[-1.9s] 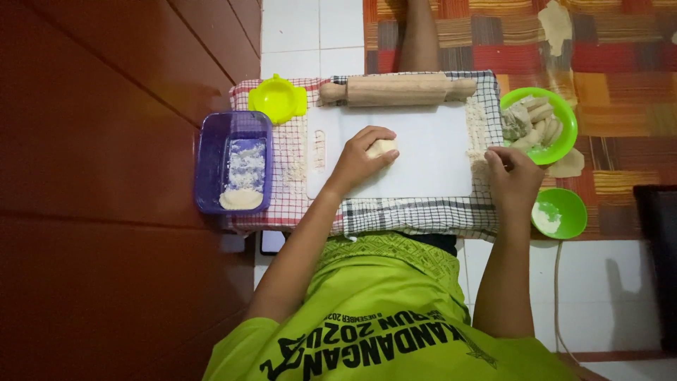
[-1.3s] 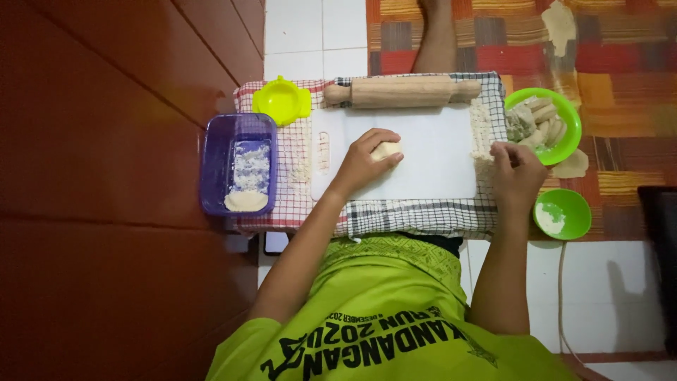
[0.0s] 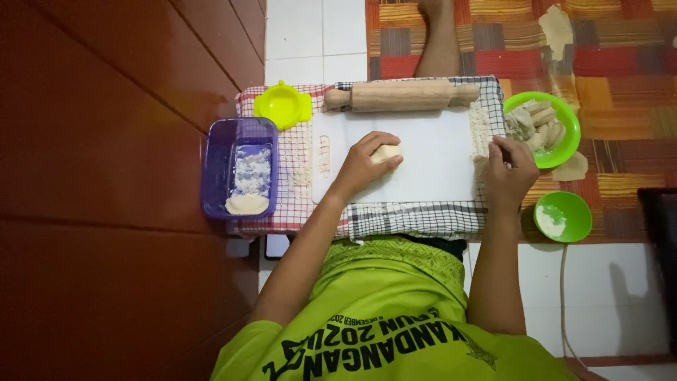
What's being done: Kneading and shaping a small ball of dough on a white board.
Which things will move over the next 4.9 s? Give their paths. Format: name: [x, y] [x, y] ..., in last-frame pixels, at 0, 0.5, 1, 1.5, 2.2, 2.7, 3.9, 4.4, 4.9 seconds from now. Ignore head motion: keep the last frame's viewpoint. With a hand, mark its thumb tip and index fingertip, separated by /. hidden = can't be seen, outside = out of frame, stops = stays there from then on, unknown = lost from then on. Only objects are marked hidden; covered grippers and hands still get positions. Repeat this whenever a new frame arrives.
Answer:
right hand: [491, 143]/[495, 136] [499, 149]/[494, 137] [497, 154]/[489, 139] [497, 154]/[490, 138] [498, 151]/[491, 138] [494, 148]/[494, 136] [502, 153]/[501, 135] [499, 145]/[502, 136] [505, 148]/[503, 132]

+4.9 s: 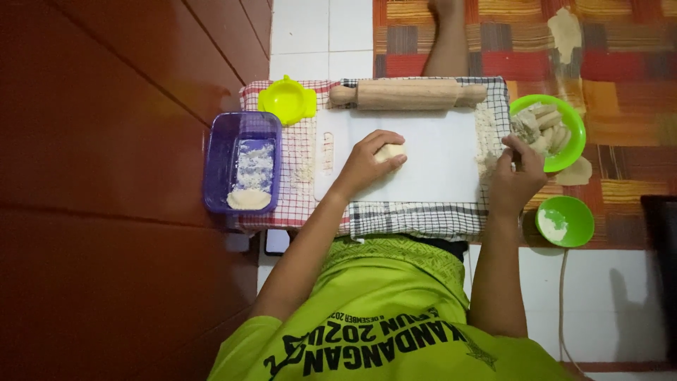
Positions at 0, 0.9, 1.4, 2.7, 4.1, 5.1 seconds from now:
ball of pale dough: [388, 155] [386, 154] [388, 153] [387, 154] [385, 153] [421, 144]
left hand: [406, 160]/[403, 144] [405, 161]/[402, 145] [406, 160]/[403, 145] [406, 161]/[403, 145] [405, 160]/[400, 135] [402, 157]/[400, 128]
right hand: [511, 149]/[510, 133] [507, 160]/[509, 133] [506, 150]/[512, 133] [476, 161]/[477, 157] [418, 180]/[420, 142] [449, 122]/[416, 126]

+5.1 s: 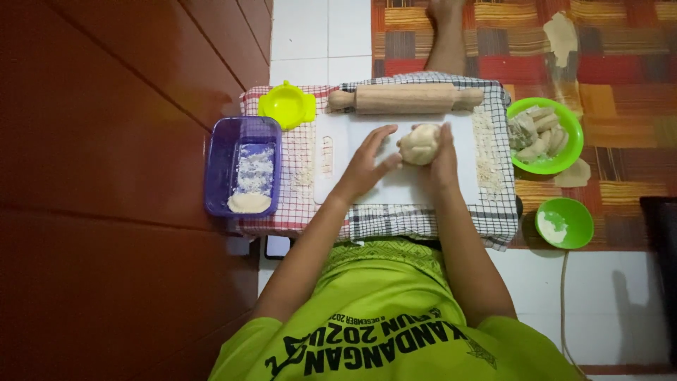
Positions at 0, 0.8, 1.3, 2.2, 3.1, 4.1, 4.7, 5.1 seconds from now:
ball of pale dough: [420, 145] [391, 151] [391, 148] [388, 148] [395, 143] [398, 141] [394, 141] [389, 143]
left hand: [402, 158]/[399, 130] [397, 157]/[392, 134] [366, 143]/[353, 114] [281, 176]/[278, 171] [202, 219]/[202, 218] [338, 138]/[339, 145] [395, 136]/[393, 124] [375, 151]/[387, 111]
right hand: [447, 124]/[414, 128] [420, 133]/[405, 113] [395, 151]/[398, 124] [394, 148]/[392, 122] [401, 144]/[399, 117] [417, 139]/[405, 116] [419, 145]/[409, 110] [403, 146]/[399, 123]

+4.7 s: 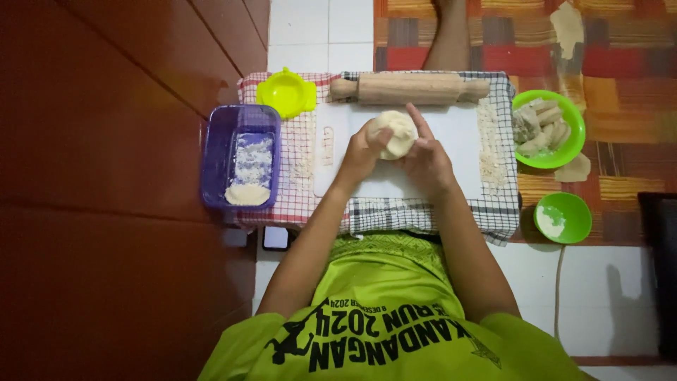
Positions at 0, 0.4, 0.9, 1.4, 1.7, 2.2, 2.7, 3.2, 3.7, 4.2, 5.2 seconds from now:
left hand: [394, 130]/[392, 117] [373, 144]/[386, 104] [393, 142]/[395, 105] [395, 141]/[398, 106] [408, 151]/[402, 113] [386, 131]/[395, 116] [385, 126]/[388, 109] [382, 131]/[398, 114] [397, 138]/[408, 120] [403, 149]/[394, 105] [405, 147]/[406, 125]
right hand: [419, 139]/[409, 103] [402, 140]/[398, 117] [398, 140]/[398, 116] [423, 132]/[398, 116] [413, 135]/[391, 119] [395, 140]/[395, 112] [409, 135]/[399, 113] [393, 140]/[384, 137] [404, 138]/[388, 129] [397, 147]/[390, 124] [406, 134]/[402, 114]

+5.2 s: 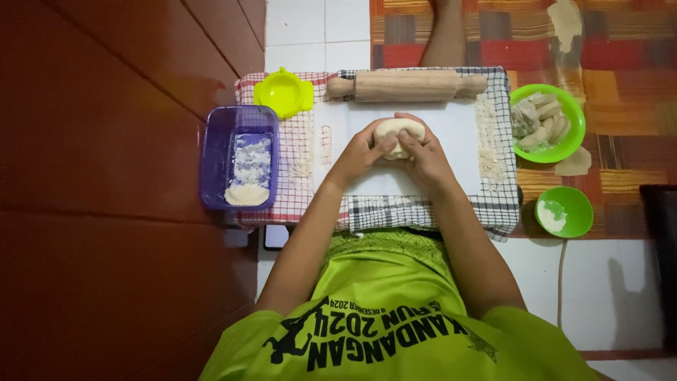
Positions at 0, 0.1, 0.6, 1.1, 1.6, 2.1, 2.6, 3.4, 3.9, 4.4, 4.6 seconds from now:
ball of pale dough: [399, 138] [398, 138] [390, 141] [395, 149] [386, 147] [385, 142] [385, 143] [395, 136] stops
left hand: [401, 145]/[401, 123] [400, 145]/[400, 121] [375, 135]/[391, 120] [378, 145]/[398, 111] [399, 155]/[400, 133] [401, 146]/[399, 124] [396, 145]/[401, 118] [394, 143]/[390, 124] [392, 140]/[392, 118] [389, 138]/[388, 107] [393, 142]/[393, 110]
right hand: [402, 132]/[397, 112] [404, 133]/[398, 112] [394, 138]/[390, 114] [421, 131]/[390, 119] [404, 135]/[389, 113] [406, 126]/[404, 100] [386, 153]/[380, 133] [408, 138]/[405, 106] [407, 133]/[388, 128] [404, 131]/[390, 135] [398, 135]/[391, 135]

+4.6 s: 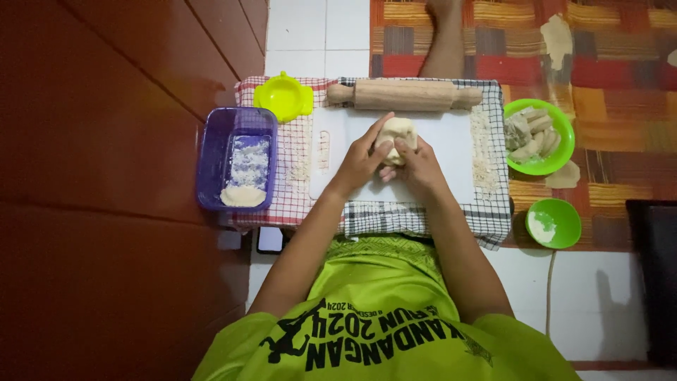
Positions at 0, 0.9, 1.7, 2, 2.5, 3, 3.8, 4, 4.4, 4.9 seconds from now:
ball of pale dough: [397, 141] [401, 142] [383, 148] [382, 145] [383, 142] [380, 137] [385, 147] [388, 144] [381, 145] [377, 146]
left hand: [393, 146]/[393, 114] [394, 151]/[401, 119] [376, 138]/[389, 122] [390, 139]/[392, 119] [377, 137]/[386, 118] [377, 132]/[379, 108] [382, 141]/[401, 123] [377, 140]/[391, 112] [386, 158]/[382, 133] [377, 148]/[377, 125]
right hand: [398, 139]/[390, 139] [400, 136]/[392, 133] [395, 143]/[377, 142] [377, 153]/[375, 145] [391, 142]/[380, 138] [396, 148]/[380, 135] [401, 132]/[381, 133] [387, 135]/[380, 127] [378, 152]/[388, 122] [408, 132]/[375, 132]

